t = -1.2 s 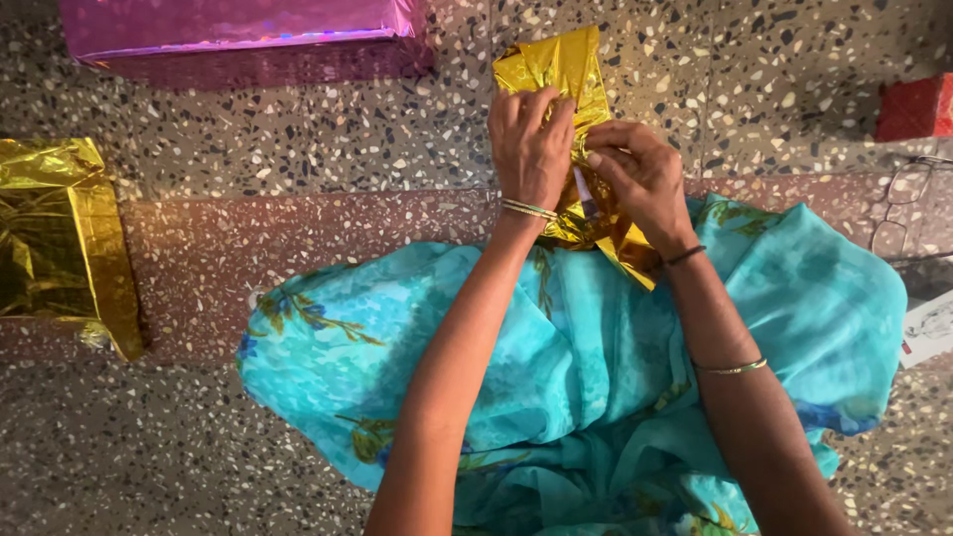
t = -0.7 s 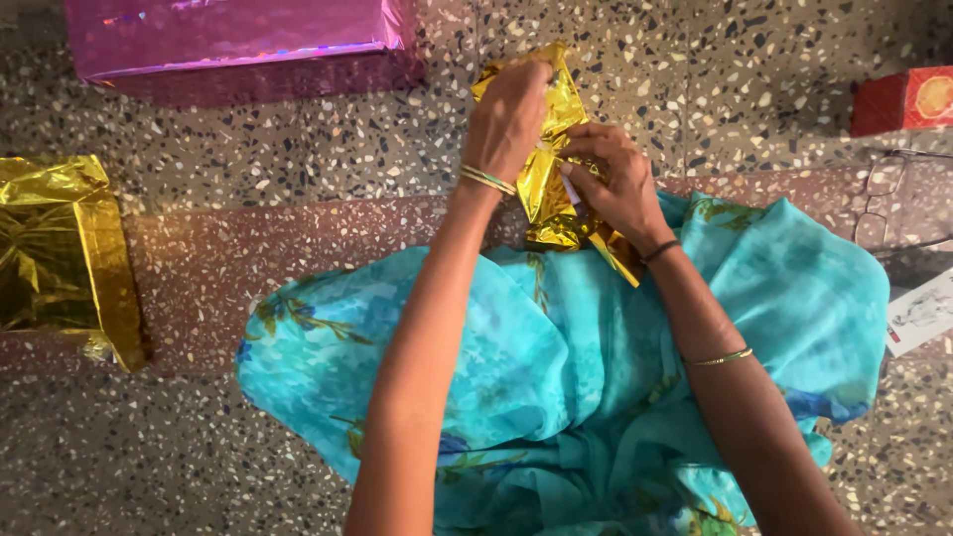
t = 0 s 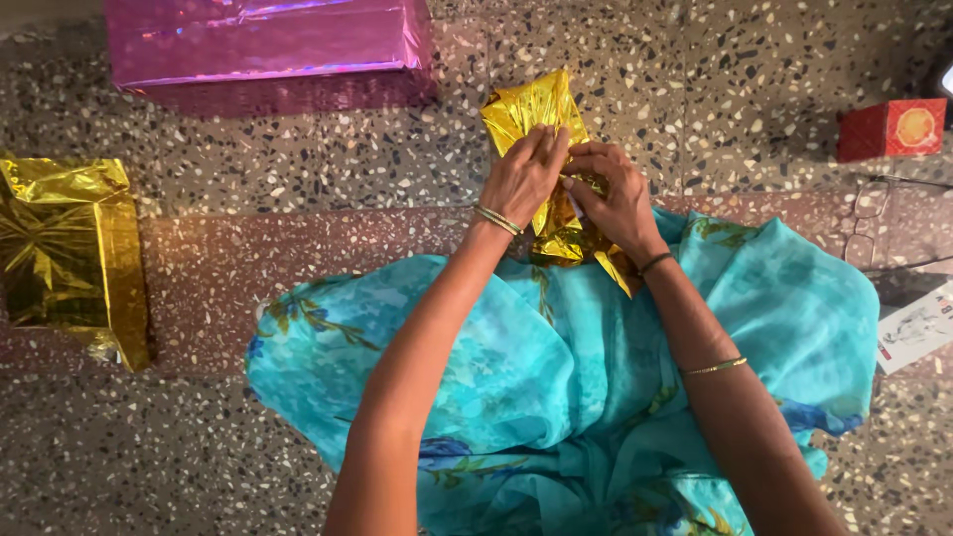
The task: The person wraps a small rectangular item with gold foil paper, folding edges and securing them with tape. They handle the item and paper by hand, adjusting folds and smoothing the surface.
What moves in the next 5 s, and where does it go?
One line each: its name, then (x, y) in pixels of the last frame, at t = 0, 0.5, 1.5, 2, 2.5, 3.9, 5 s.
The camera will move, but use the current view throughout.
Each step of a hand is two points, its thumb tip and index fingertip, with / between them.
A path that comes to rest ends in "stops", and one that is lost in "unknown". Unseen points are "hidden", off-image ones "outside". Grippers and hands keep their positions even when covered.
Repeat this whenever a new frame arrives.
left hand: (548, 159)/(560, 127) (550, 181)/(557, 141) (520, 170)/(558, 149) (521, 171)/(562, 151) (513, 174)/(563, 159) (516, 160)/(549, 125) (500, 180)/(563, 168)
right hand: (570, 186)/(572, 169) (598, 157)/(597, 106) (573, 153)/(567, 118) (553, 145)/(551, 136) (549, 146)/(545, 143) (576, 188)/(544, 163) (668, 202)/(650, 188)

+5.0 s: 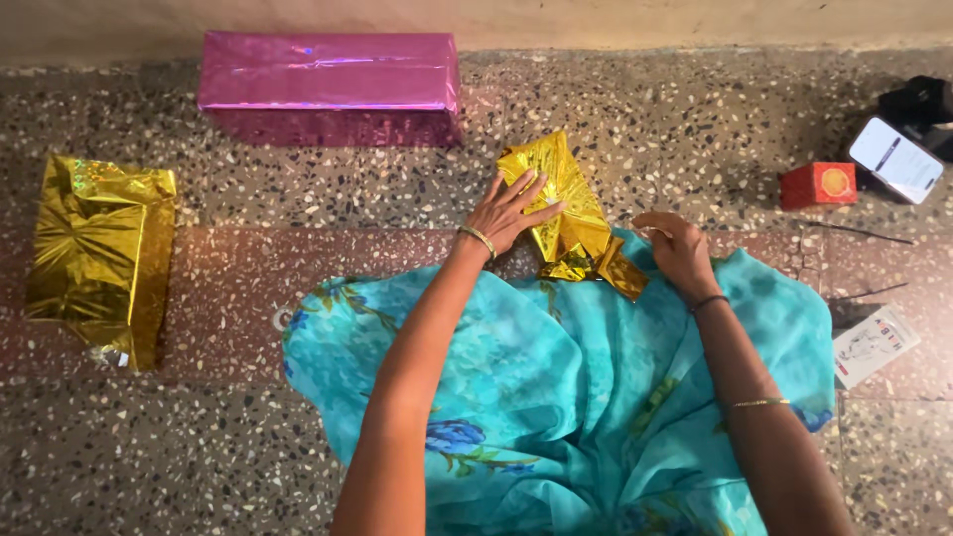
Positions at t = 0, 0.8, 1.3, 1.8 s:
small box in gold foil paper: (563, 208) (563, 188) (579, 163) (591, 166)
left hand: (510, 213)/(565, 203) (530, 200)/(565, 183) (556, 192)/(566, 147) (592, 201)/(571, 159)
right hand: (654, 235)/(638, 223) (622, 208)/(614, 199) (549, 260)/(540, 249) (612, 201)/(600, 204)

